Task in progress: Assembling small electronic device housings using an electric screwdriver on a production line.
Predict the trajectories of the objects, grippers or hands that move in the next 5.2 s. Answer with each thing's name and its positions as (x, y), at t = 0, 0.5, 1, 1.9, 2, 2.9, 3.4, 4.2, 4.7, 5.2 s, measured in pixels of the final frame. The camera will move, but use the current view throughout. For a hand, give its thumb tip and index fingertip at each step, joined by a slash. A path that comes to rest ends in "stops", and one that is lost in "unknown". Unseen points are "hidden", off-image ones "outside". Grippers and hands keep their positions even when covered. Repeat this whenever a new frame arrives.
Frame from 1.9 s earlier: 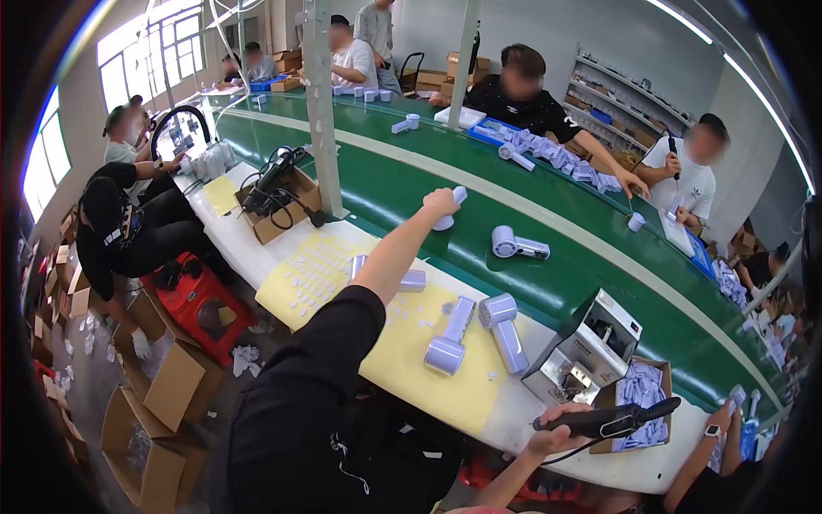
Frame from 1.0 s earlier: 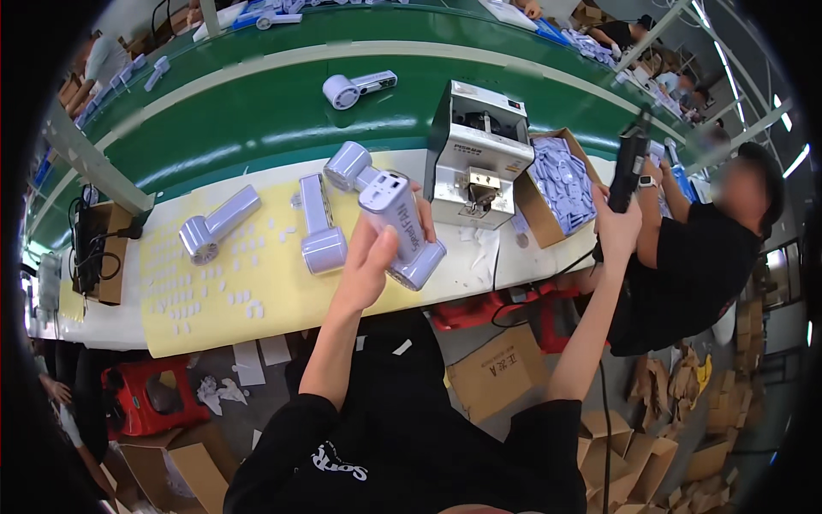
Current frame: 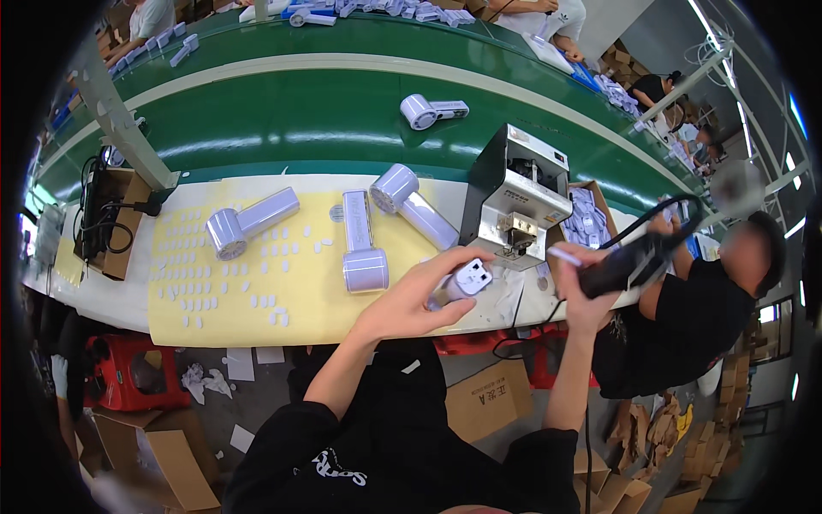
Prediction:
black electric screwdriver: (625, 266) (522, 364) (492, 337) (590, 138) (590, 138) (673, 173) (667, 164) (654, 157) (579, 128) (662, 193)
lavender handheld fan housing: (462, 283) (458, 307) (448, 285) (446, 262) (446, 262) (463, 252) (477, 249) (455, 141) (447, 255) (458, 246)
small lavender end cap: (564, 256) (465, 309) (453, 279) hidden hidden hidden hidden hidden hidden hidden
left hand: (481, 318)/(482, 260) (473, 357)/(478, 281) (472, 315)/(476, 258) (470, 289)/(460, 253) (472, 289)/(462, 253) (491, 276)/(477, 239) (503, 279)/(490, 239) (499, 151)/(472, 122) (476, 270)/(459, 238) (486, 265)/(472, 234)
right hand: (562, 262)/(574, 257) (481, 335)/(486, 322) (467, 319)/(475, 294) (610, 150)/(568, 137) (606, 150)/(564, 138) (731, 276)/(609, 156) (754, 237)/(619, 134) (695, 180)/(630, 137) (580, 141)/(534, 132) (720, 226)/(635, 170)

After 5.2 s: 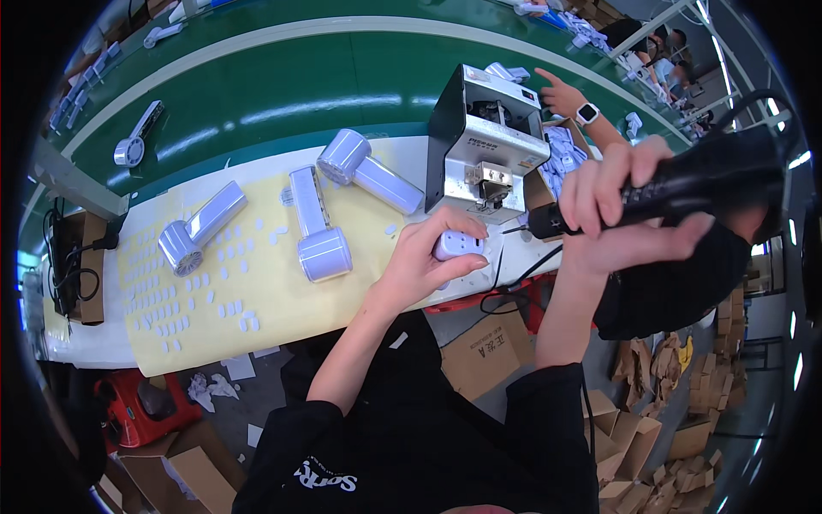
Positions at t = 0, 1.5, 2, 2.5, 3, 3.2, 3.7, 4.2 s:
black electric screwdriver: (661, 193) (676, 192) (610, 131) (701, 211) (673, 179) (664, 181) (691, 206) (586, 206)
lavender handheld fan housing: (459, 245) (473, 232) (473, 233) (471, 236) (469, 239) (470, 238) (469, 247) (409, 78)
left hand: (486, 265)/(472, 234) (501, 268)/(489, 222) (495, 262)/(485, 224) (501, 266)/(484, 225) (498, 272)/(484, 228) (501, 269)/(487, 226) (496, 267)/(486, 229) (457, 97)/(427, 64)
right hand: (719, 226)/(634, 169) (724, 254)/(641, 160) (611, 144)/(561, 128) (757, 266)/(675, 179) (751, 265)/(615, 144) (746, 276)/(611, 148) (737, 297)/(637, 192) (578, 239)/(544, 208)

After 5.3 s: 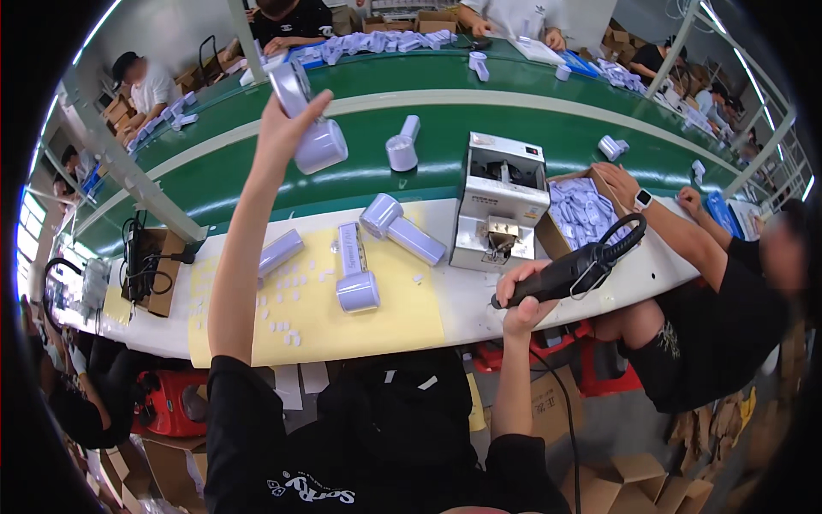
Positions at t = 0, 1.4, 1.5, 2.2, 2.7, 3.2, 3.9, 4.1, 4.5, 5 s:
black electric screwdriver: (565, 275) (496, 232) (496, 230) (553, 224) (561, 173) (572, 197) (463, 171) (473, 170) (526, 209) (551, 172)
lavender handheld fan housing: (307, 118) (421, 296) (416, 294) (419, 288) (426, 293) (423, 291) (429, 295) (431, 297) stops
left hand: (332, 103)/(314, 99) (457, 317)/(436, 270) (456, 320)/(430, 270) (450, 309)/(441, 273) (447, 313)/(439, 283) (446, 310)/(440, 280) unknown
right hand: (534, 302)/(530, 274) (446, 279)/(458, 267) (438, 279)/(449, 271) (557, 237)/(527, 230) (556, 177)/(534, 177) (657, 205)/(548, 177) (544, 198)/(439, 169) (566, 225)/(453, 177) (630, 288)/(510, 198) (553, 173)/(533, 174)

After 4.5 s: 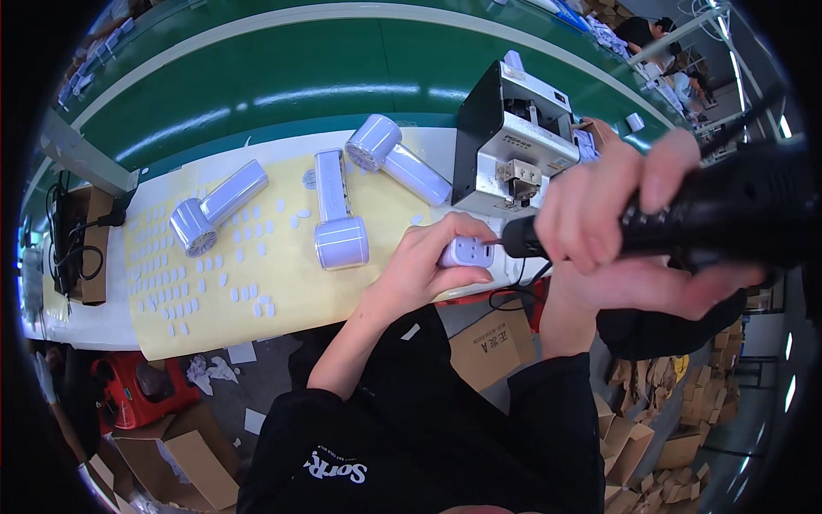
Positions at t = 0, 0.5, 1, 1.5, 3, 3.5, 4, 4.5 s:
black electric screwdriver: (681, 218) (622, 141) (615, 150) (701, 225) (690, 189) (708, 237) (586, 165) (600, 167)
lavender handheld fan housing: (465, 253) (471, 250) (477, 241) (491, 261) (489, 267) (655, 263) (333, 62) (420, 62)
left hand: (487, 277)/(475, 232) (492, 281)/(481, 242) (495, 275)/(483, 237) (493, 279)/(481, 240) (490, 271)/(474, 235) (423, 158)/(416, 125) (356, 35)/(344, 18) (401, 186)/(422, 151)
right hand: (746, 323)/(679, 206) (633, 148)/(591, 133) (634, 152)/(587, 144) (779, 363)/(706, 203) (734, 277)/(590, 159) (730, 255)/(692, 211) (580, 199)/(593, 194) (590, 197)/(598, 191)

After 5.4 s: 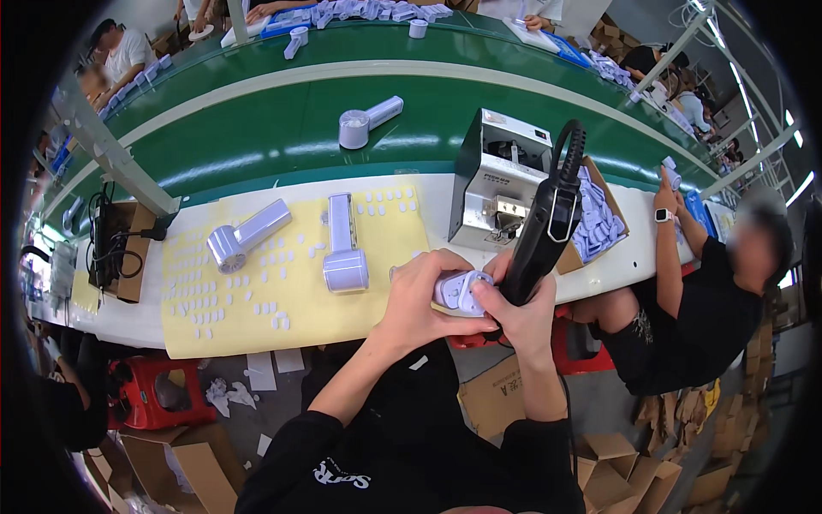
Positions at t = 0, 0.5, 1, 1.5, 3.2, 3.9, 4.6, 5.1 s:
black electric screwdriver: (539, 238) (506, 248) (605, 170) (583, 181) (589, 171) (583, 166) (612, 175) (593, 172)
lavender handheld fan housing: (452, 290) (449, 297) (448, 265) (447, 264) stops
left hand: (485, 313)/(462, 268) (476, 315)/(471, 280) (469, 295)/(467, 259) (465, 290)/(467, 260) (474, 297)/(465, 261) (471, 291)/(469, 260) (475, 293)/(468, 259) (476, 299)/(467, 261)
right hand: (478, 285)/(490, 274) (468, 299)/(485, 283) (623, 175)/(586, 159) (592, 187)/(557, 177) (677, 248)/(567, 155) (582, 171)/(554, 164) (640, 281)/(581, 198) (617, 255)/(531, 193)

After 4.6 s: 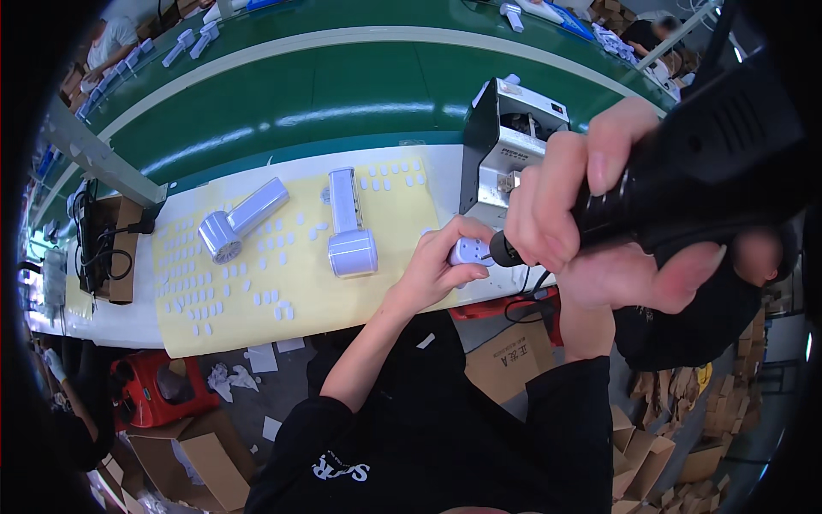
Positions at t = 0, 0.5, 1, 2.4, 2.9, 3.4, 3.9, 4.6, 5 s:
black electric screwdriver: (668, 180) (653, 176) (659, 180) (535, 200) (631, 168) (612, 160) (622, 179) (654, 206) (627, 152)
lavender handheld fan housing: (469, 252) (465, 254) (464, 262) (364, 70) stops
lavender handheld fan housing: (349, 225) (349, 225) (349, 225) (353, 228) (403, 246) (448, 256) (433, 258) (461, 273) (465, 253)
left hand: (493, 278)/(485, 241) (494, 284)/(483, 243) (491, 285)/(481, 248) (364, 216)/(342, 172) (413, 238)/(397, 190) (463, 267)/(456, 230) (452, 267)/(447, 234) (479, 292)/(475, 255) (474, 294)/(475, 248)
right hand: (687, 293)/(631, 197) (673, 269)/(580, 186) (702, 275)/(564, 179) (508, 237)/(507, 217) (616, 191)/(628, 191) (600, 185)/(609, 175) (573, 198)/(581, 189) (664, 199)/(634, 192) (654, 168)/(604, 136)

